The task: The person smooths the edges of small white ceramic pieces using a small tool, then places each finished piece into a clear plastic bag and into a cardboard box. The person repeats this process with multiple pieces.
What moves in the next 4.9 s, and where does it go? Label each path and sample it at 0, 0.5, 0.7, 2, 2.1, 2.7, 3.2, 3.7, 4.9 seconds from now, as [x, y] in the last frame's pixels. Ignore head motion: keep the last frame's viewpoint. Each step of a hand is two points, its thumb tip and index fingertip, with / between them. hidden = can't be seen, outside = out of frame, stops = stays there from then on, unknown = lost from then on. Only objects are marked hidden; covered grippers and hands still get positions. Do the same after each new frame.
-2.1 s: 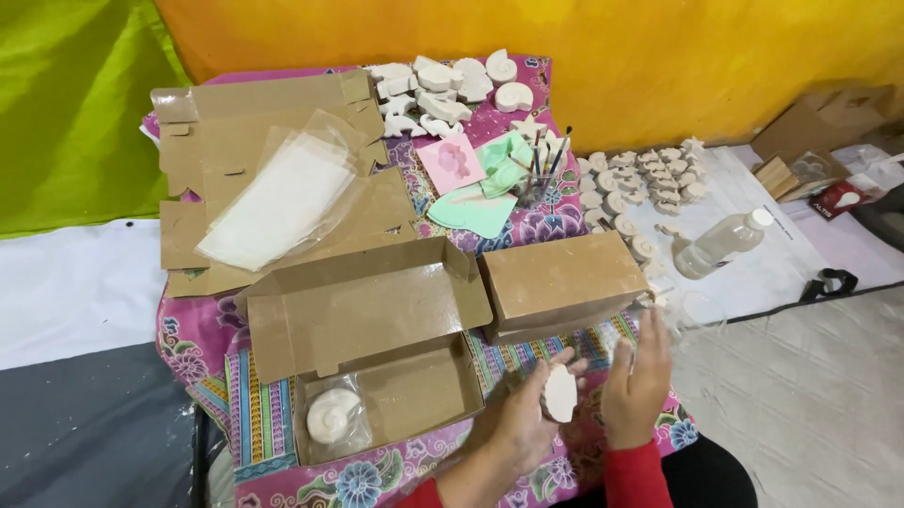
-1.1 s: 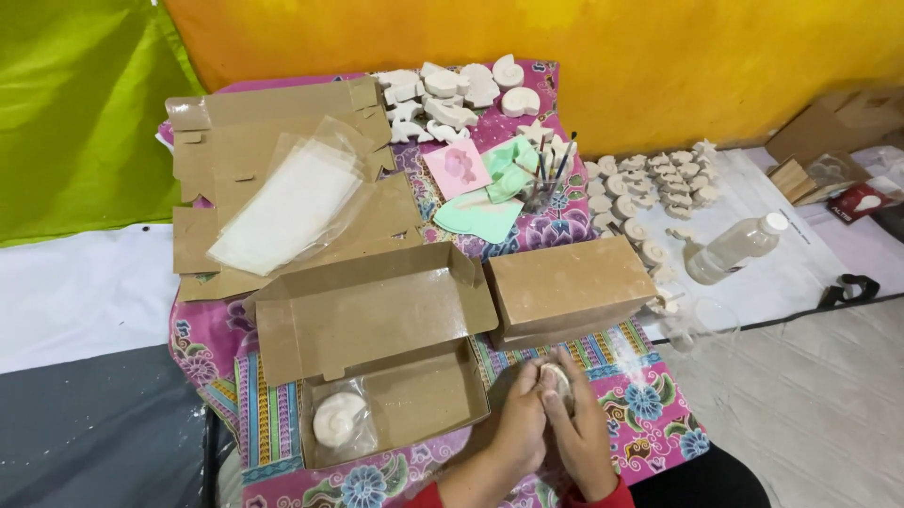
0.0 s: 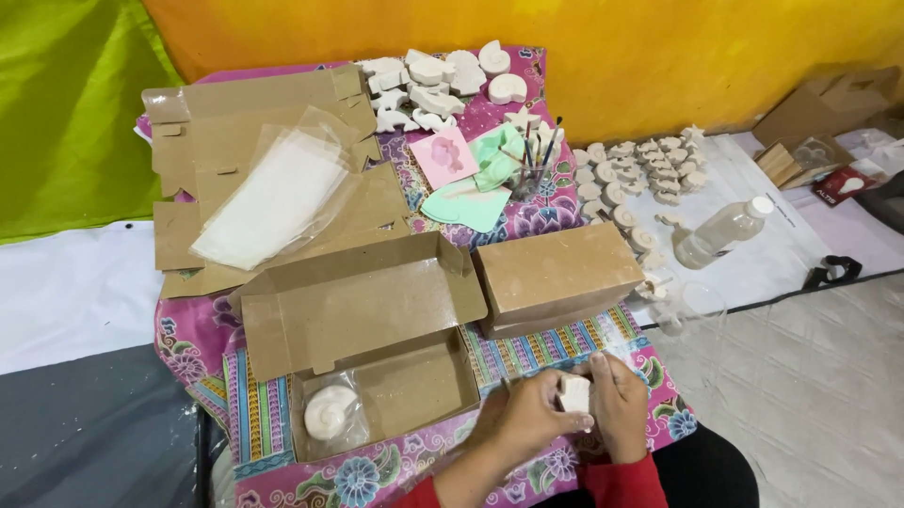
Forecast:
white ceramic scallop shell: [573, 395] [563, 394] [560, 392] [542, 379] [543, 374] [570, 394] [550, 384] [563, 409] [580, 419]
left hand: [588, 423]/[581, 393] [545, 406]/[564, 398] [553, 408]/[565, 411] [552, 396]/[558, 365] [558, 388]/[558, 362] [575, 392]/[576, 375] [535, 351]/[546, 370] [555, 370]/[550, 396] [580, 392]/[594, 387]
right hand: [598, 355]/[576, 373] [582, 366]/[569, 345] [568, 360]/[544, 362] [558, 375]/[549, 345] [558, 386]/[556, 349] [626, 359]/[594, 369] [545, 399]/[556, 364] [561, 422]/[567, 378] [594, 382]/[591, 393]

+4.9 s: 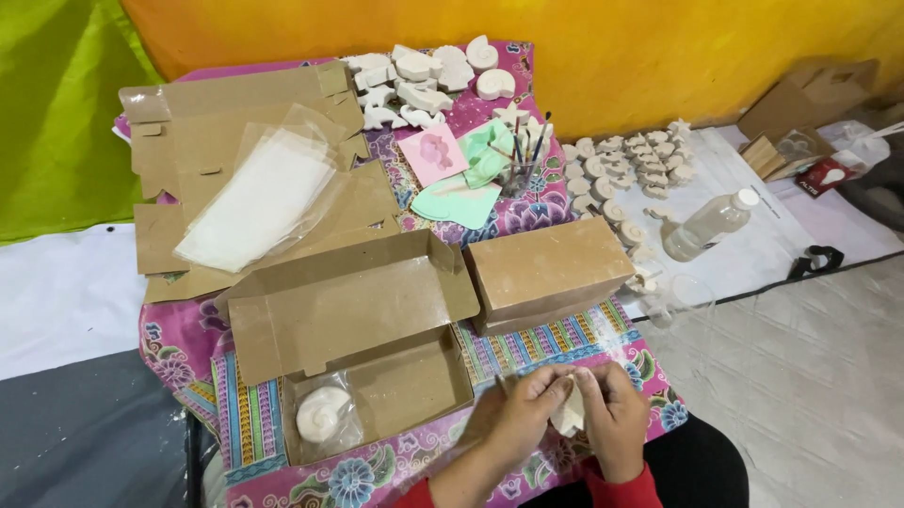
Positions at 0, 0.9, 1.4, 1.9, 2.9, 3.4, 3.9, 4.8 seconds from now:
white ceramic scallop shell: [569, 409] [555, 396] [588, 368] [554, 304] [342, 197] [351, 155] [344, 161] hidden
clear plastic bag: hidden hidden hidden hidden [281, 186] [286, 189] [252, 176] [465, 404]
left hand: [569, 383]/[583, 377] [550, 368]/[555, 388] [597, 412]/[555, 355] [436, 345]/[433, 327] [295, 175]/[268, 144] [254, 141]/[260, 140] [221, 140]/[227, 124] [429, 417]/[455, 385]
right hand: [582, 372]/[580, 383] [584, 358]/[559, 362] [588, 367]/[606, 351] [510, 272]/[535, 214] [322, 177]/[315, 186] [315, 111]/[335, 140] [300, 107]/[292, 103] [505, 370]/[506, 349]

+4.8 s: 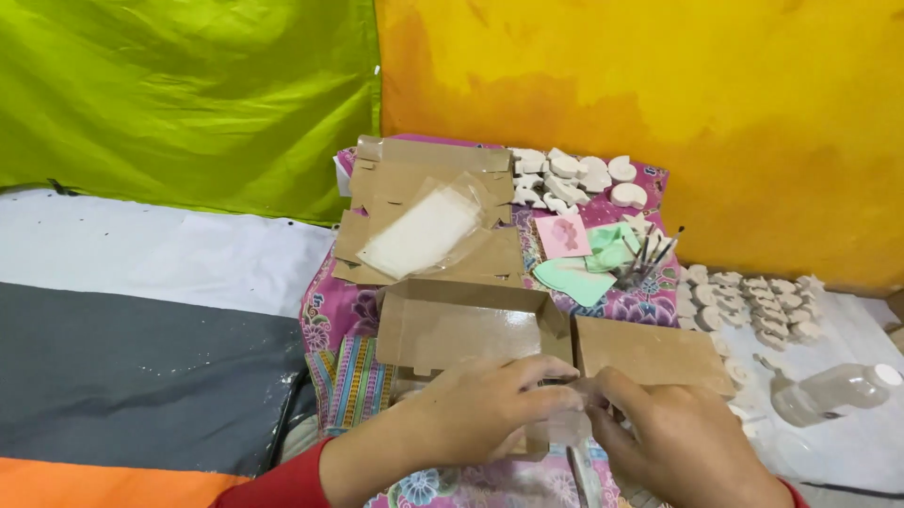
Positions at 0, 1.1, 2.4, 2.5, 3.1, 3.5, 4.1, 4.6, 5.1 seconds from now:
white ceramic scallop shell: hidden [641, 464] hidden hidden hidden hidden hidden [573, 400] [550, 401]
clear plastic bag: [562, 426] [533, 447] [551, 451] [558, 452] [559, 393] [561, 388] [577, 382] [584, 389] [597, 403]
left hand: [535, 420]/[569, 397] [527, 403]/[525, 406] [543, 423]/[575, 401] [548, 419]/[581, 395] [570, 375]/[606, 363] [566, 378]/[607, 348] [583, 380]/[611, 343] [589, 342]/[610, 311] [531, 403]/[541, 373]
right hand: [600, 416]/[605, 399] [642, 401]/[613, 391] [571, 417]/[568, 406] [571, 410]/[570, 396] [585, 380]/[593, 372] [587, 377]/[598, 365] [702, 412]/[676, 394] [590, 380]/[582, 383] [635, 416]/[614, 402]

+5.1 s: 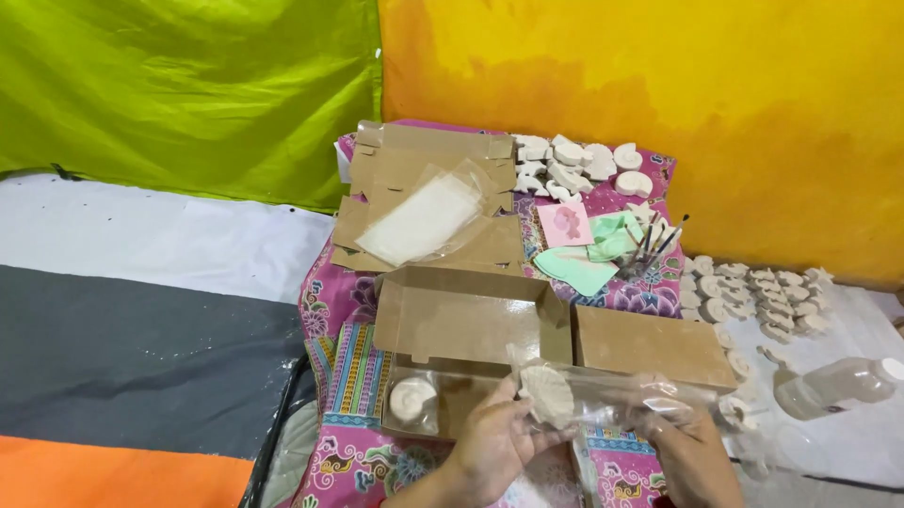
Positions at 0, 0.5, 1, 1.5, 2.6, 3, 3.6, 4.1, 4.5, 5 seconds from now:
white ceramic scallop shell: [547, 395] [555, 401] [558, 400] [570, 388] [533, 401] [517, 386] [542, 408] [549, 412] [566, 398] [554, 397]
clear plastic bag: [593, 398] [592, 405] [584, 407] [590, 405] [598, 389] [591, 384] [575, 414] [577, 419] [589, 414] [581, 416]
left hand: [527, 396]/[538, 366] [537, 402]/[554, 387] [538, 395]/[552, 393] [546, 394]/[564, 405] [535, 410]/[526, 389] [519, 397]/[511, 372] [539, 423]/[539, 393] [536, 428]/[539, 400] [534, 412]/[531, 410] [543, 420]/[541, 396]
right hand: [631, 412]/[611, 397] [585, 420]/[580, 405] [563, 423]/[566, 395] [573, 403]/[581, 383] [665, 359]/[646, 346] [696, 373]/[673, 365] [580, 418]/[579, 411] [573, 427]/[572, 417] [596, 408]/[583, 409] [572, 413]/[568, 415]

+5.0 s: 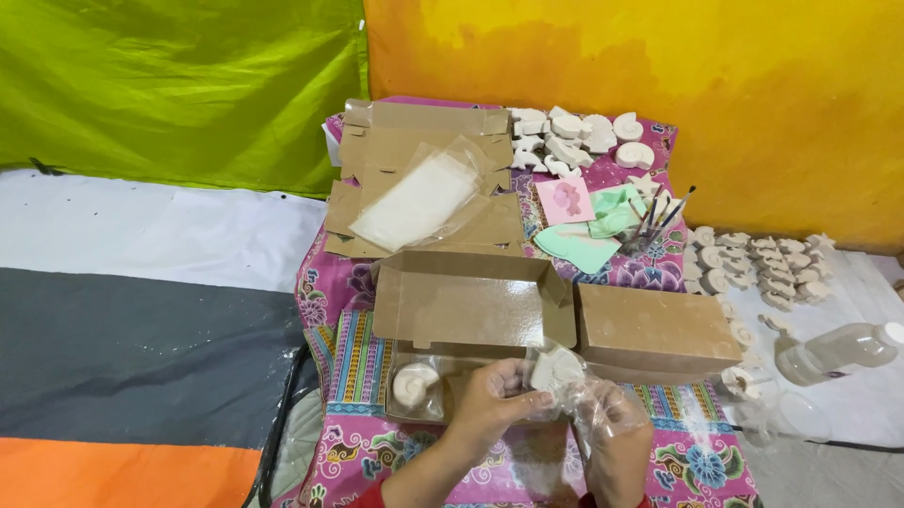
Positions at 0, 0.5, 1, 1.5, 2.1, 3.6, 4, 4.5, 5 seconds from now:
white ceramic scallop shell: [558, 377] [520, 367] [519, 371] [511, 362] [495, 352] [522, 390] [529, 394] [525, 398] [524, 416]
clear plastic bag: [586, 395] [585, 382] [595, 372] [588, 350] [541, 329] [548, 331] [557, 341] [543, 340] [549, 356]
left hand: [548, 401]/[545, 376] [515, 375]/[514, 361] [518, 383]/[513, 357] [511, 372]/[509, 358] [495, 366]/[491, 351] [518, 354]/[507, 362] [513, 357]/[513, 355] [511, 369]/[508, 366] [525, 400]/[531, 350]
right hand: [577, 392]/[572, 394] [659, 387]/[647, 361] [666, 355]/[657, 359] [657, 394]/[621, 351] [601, 381]/[599, 297] [540, 371]/[538, 351] [563, 364]/[548, 360] [561, 363]/[537, 359] [578, 365]/[570, 358]

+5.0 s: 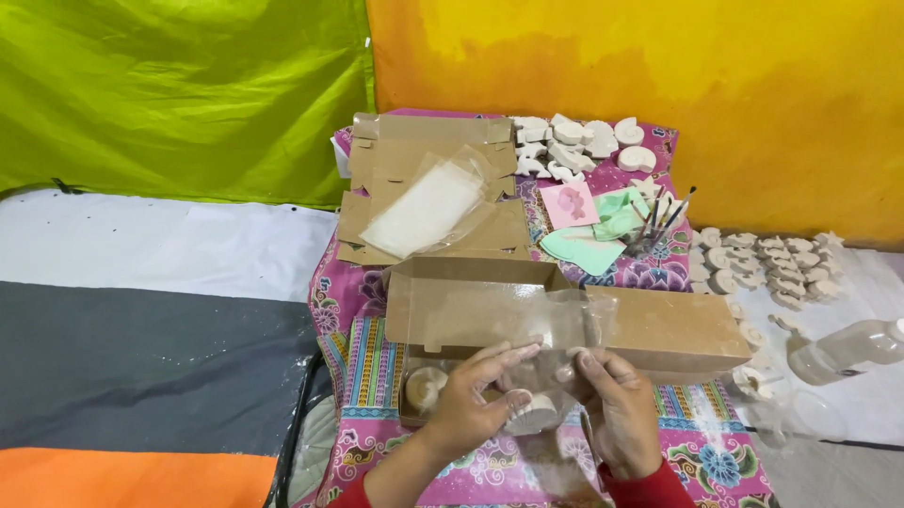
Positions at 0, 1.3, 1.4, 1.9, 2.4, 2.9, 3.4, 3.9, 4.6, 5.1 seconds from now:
white ceramic scallop shell: [531, 412] [442, 216] [441, 214] [441, 219] [443, 218] [443, 220] [450, 226] [451, 229] [453, 226] [473, 221]
clear plastic bag: [554, 353] [452, 239] [449, 237] [445, 236] [446, 236] [447, 235] [451, 226] [453, 227] [454, 226] [476, 221]
left hand: [532, 395]/[536, 347] [415, 250]/[442, 242] [429, 252]/[441, 247] [424, 245]/[424, 224] [415, 250]/[426, 253] [427, 261]/[425, 260] [432, 208]/[425, 217] [447, 210]/[438, 207] [457, 236]/[442, 216] [465, 230]/[465, 236]
right hand: [583, 362]/[575, 356] [472, 251]/[452, 234] [469, 252]/[454, 239] [473, 243]/[470, 247] [473, 253]/[476, 245] [468, 260]/[466, 260] [467, 212]/[464, 225] [466, 215]/[467, 224] [467, 213]/[471, 220] [479, 245]/[475, 255]

